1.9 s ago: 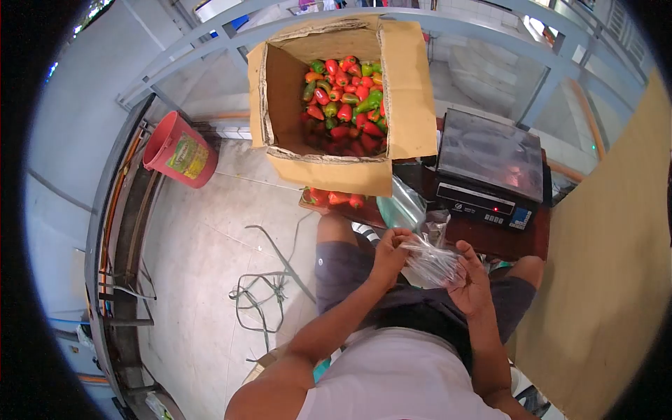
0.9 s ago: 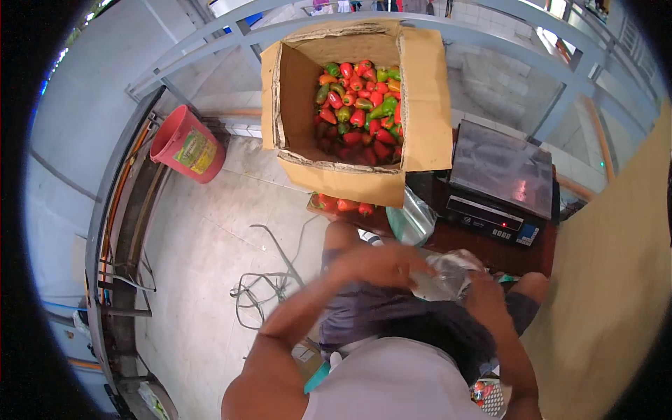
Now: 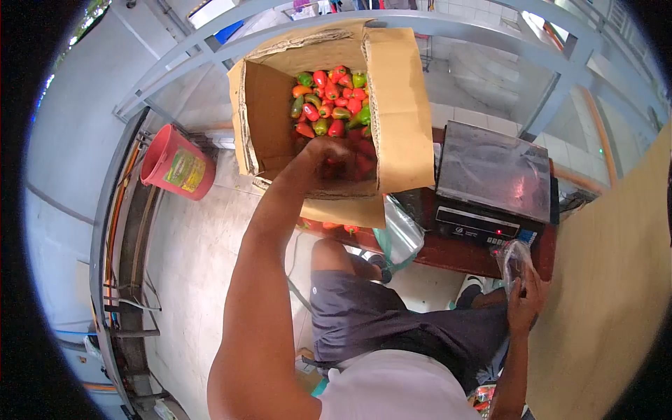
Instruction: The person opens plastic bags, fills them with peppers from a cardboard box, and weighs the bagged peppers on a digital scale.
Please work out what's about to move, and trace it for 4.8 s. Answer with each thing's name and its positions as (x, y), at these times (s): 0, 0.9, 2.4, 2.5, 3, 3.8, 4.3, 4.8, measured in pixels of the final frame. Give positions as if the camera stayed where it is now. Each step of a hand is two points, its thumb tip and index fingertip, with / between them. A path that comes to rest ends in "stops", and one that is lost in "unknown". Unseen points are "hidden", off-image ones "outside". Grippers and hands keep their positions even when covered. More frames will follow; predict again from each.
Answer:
clear plastic bag: (514, 265) (517, 270) (498, 199) (506, 169) (507, 211) (497, 158) (492, 169) (493, 171)
handful of red and orange peppers: hidden hidden (484, 220) (495, 174) (493, 241) (485, 179) (487, 187) (489, 194)
handful of red and green peppers: hidden hidden hidden hidden hidden hidden (353, 101) (428, 100)
left hand: (358, 164)/(362, 166) (343, 168)/(344, 153) (374, 158)/(373, 147) (387, 162)/(385, 151) (328, 149)/(336, 122) (360, 111)/(349, 105) (363, 106)/(360, 104) (418, 107)/(422, 80)
right hand: (520, 281)/(528, 264) (518, 290)/(532, 272) (521, 220)/(520, 155) (523, 192)/(524, 132) (515, 229)/(521, 168) (514, 184)/(512, 120) (506, 177)/(505, 132) (509, 181)/(510, 140)

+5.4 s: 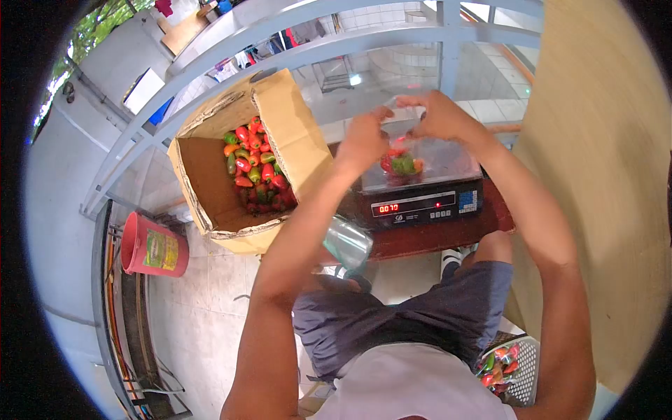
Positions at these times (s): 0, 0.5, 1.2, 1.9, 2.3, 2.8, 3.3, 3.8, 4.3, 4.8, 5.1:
clear plastic bag: (402, 147) (402, 150) (406, 157) (406, 157) (406, 157) (406, 157) (406, 157) (407, 160) (413, 165) stops
red pepper: hidden hidden hidden hidden hidden hidden (316, 196) (356, 246) (380, 274) stops
left hand: (383, 131)/(390, 114) (270, 179)/(276, 163) (232, 192)/(231, 183) (276, 186)/(276, 179) (253, 188)/(249, 174) (286, 193)/(278, 191) (311, 214)/(316, 181) (376, 166)/(377, 148) (429, 264)/(426, 247) (409, 295)/(411, 283) (381, 291)/(380, 280)
right hand: (411, 135)/(398, 99) (410, 140)/(399, 113) (453, 166)/(446, 143) (482, 243)/(482, 231) (476, 226)/(477, 212) (454, 206)/(451, 188) (436, 186)/(431, 162) (435, 149)/(421, 124) (437, 203)/(433, 189) (438, 187)/(438, 179) (436, 183)/(433, 172)

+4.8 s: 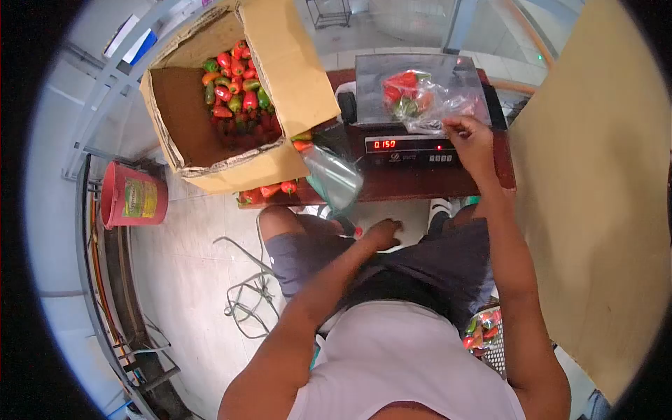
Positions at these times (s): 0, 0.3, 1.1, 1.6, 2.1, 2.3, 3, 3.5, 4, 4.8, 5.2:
clear plastic bag: (420, 102) (420, 98) (423, 97) (422, 98) (432, 97) (424, 94) (419, 83) (429, 228) (387, 291) (462, 216) (508, 303)
small green pepper: hidden hidden hidden (212, 68) (264, 67) (292, 69) (421, 97) (430, 303) hidden hidden hidden
left hand: (398, 244)/(400, 231) (368, 236)/(367, 224) (261, 98)/(259, 101) (211, 75)/(209, 66) (422, 94)/(429, 72) (403, 119)/(423, 95) (385, 69)/(388, 59) (515, 121)/(466, 150) (344, 184)/(332, 210) (386, 305)/(355, 297) (420, 275)/(424, 262)
right hand: (448, 127)/(448, 119) (447, 122)/(445, 109) (445, 126)/(442, 113) (444, 121)/(441, 110) (450, 110)/(442, 72) (454, 102)/(446, 58) (478, 62)/(476, 52) (463, 318)/(354, 232) (380, 341)/(364, 347) (446, 281)/(444, 278) (480, 294)/(475, 280)

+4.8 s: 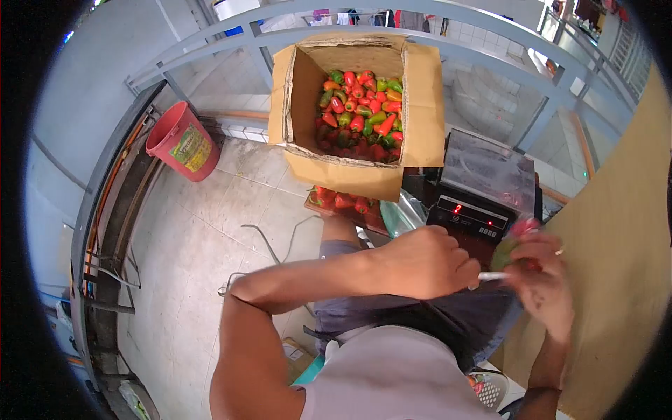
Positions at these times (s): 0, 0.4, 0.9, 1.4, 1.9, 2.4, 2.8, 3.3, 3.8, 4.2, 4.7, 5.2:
clear plastic bag: (517, 250) (528, 323) (464, 279) (474, 211) (455, 248) (450, 236) (458, 252) (499, 305) (472, 405) (453, 406) hidden hidden
clear plastic bag: hidden hidden hidden hidden hidden hidden hidden hidden (405, 212) (403, 213) (435, 216) (399, 205)
left hand: (469, 285)/(453, 274) (478, 287)/(481, 281) (433, 244)/(437, 245) (469, 276)/(474, 271) (445, 255)/(441, 263) (464, 262)/(467, 254) (466, 283)/(472, 271) (499, 293)/(505, 281) (410, 228)/(406, 224) (405, 220)/(398, 219) (437, 204)/(436, 210) (319, 176)/(322, 179)
right hand: (507, 278)/(510, 271) (535, 273)/(532, 266) (472, 257)/(475, 252) (493, 242)/(489, 239) (454, 262)/(454, 252) (469, 255)/(466, 253) (470, 282)/(471, 275) (525, 305)/(529, 288) (466, 411)/(470, 394) (452, 400)/(470, 390) (484, 262)/(500, 232) (467, 225)/(461, 225)

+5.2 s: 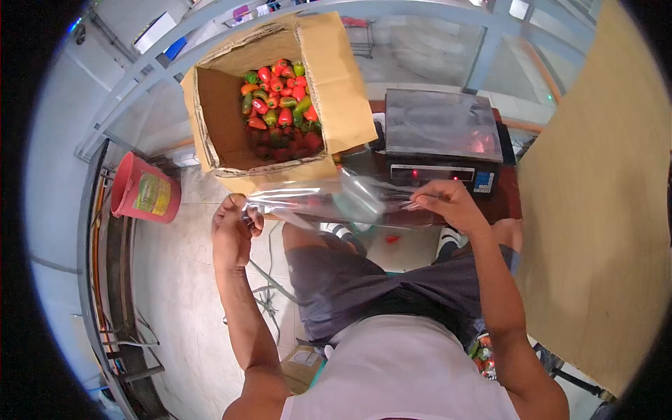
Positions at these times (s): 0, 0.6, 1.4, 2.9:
clear plastic bag: (331, 203) (417, 230) (437, 240) (417, 229)
left hand: (239, 201)/(245, 202) (404, 219)/(407, 208) (416, 241)/(415, 248) (397, 243)/(385, 247)
right hand: (419, 200)/(413, 201) (462, 206)/(455, 208) (447, 208)/(447, 206) (438, 226)/(433, 233)

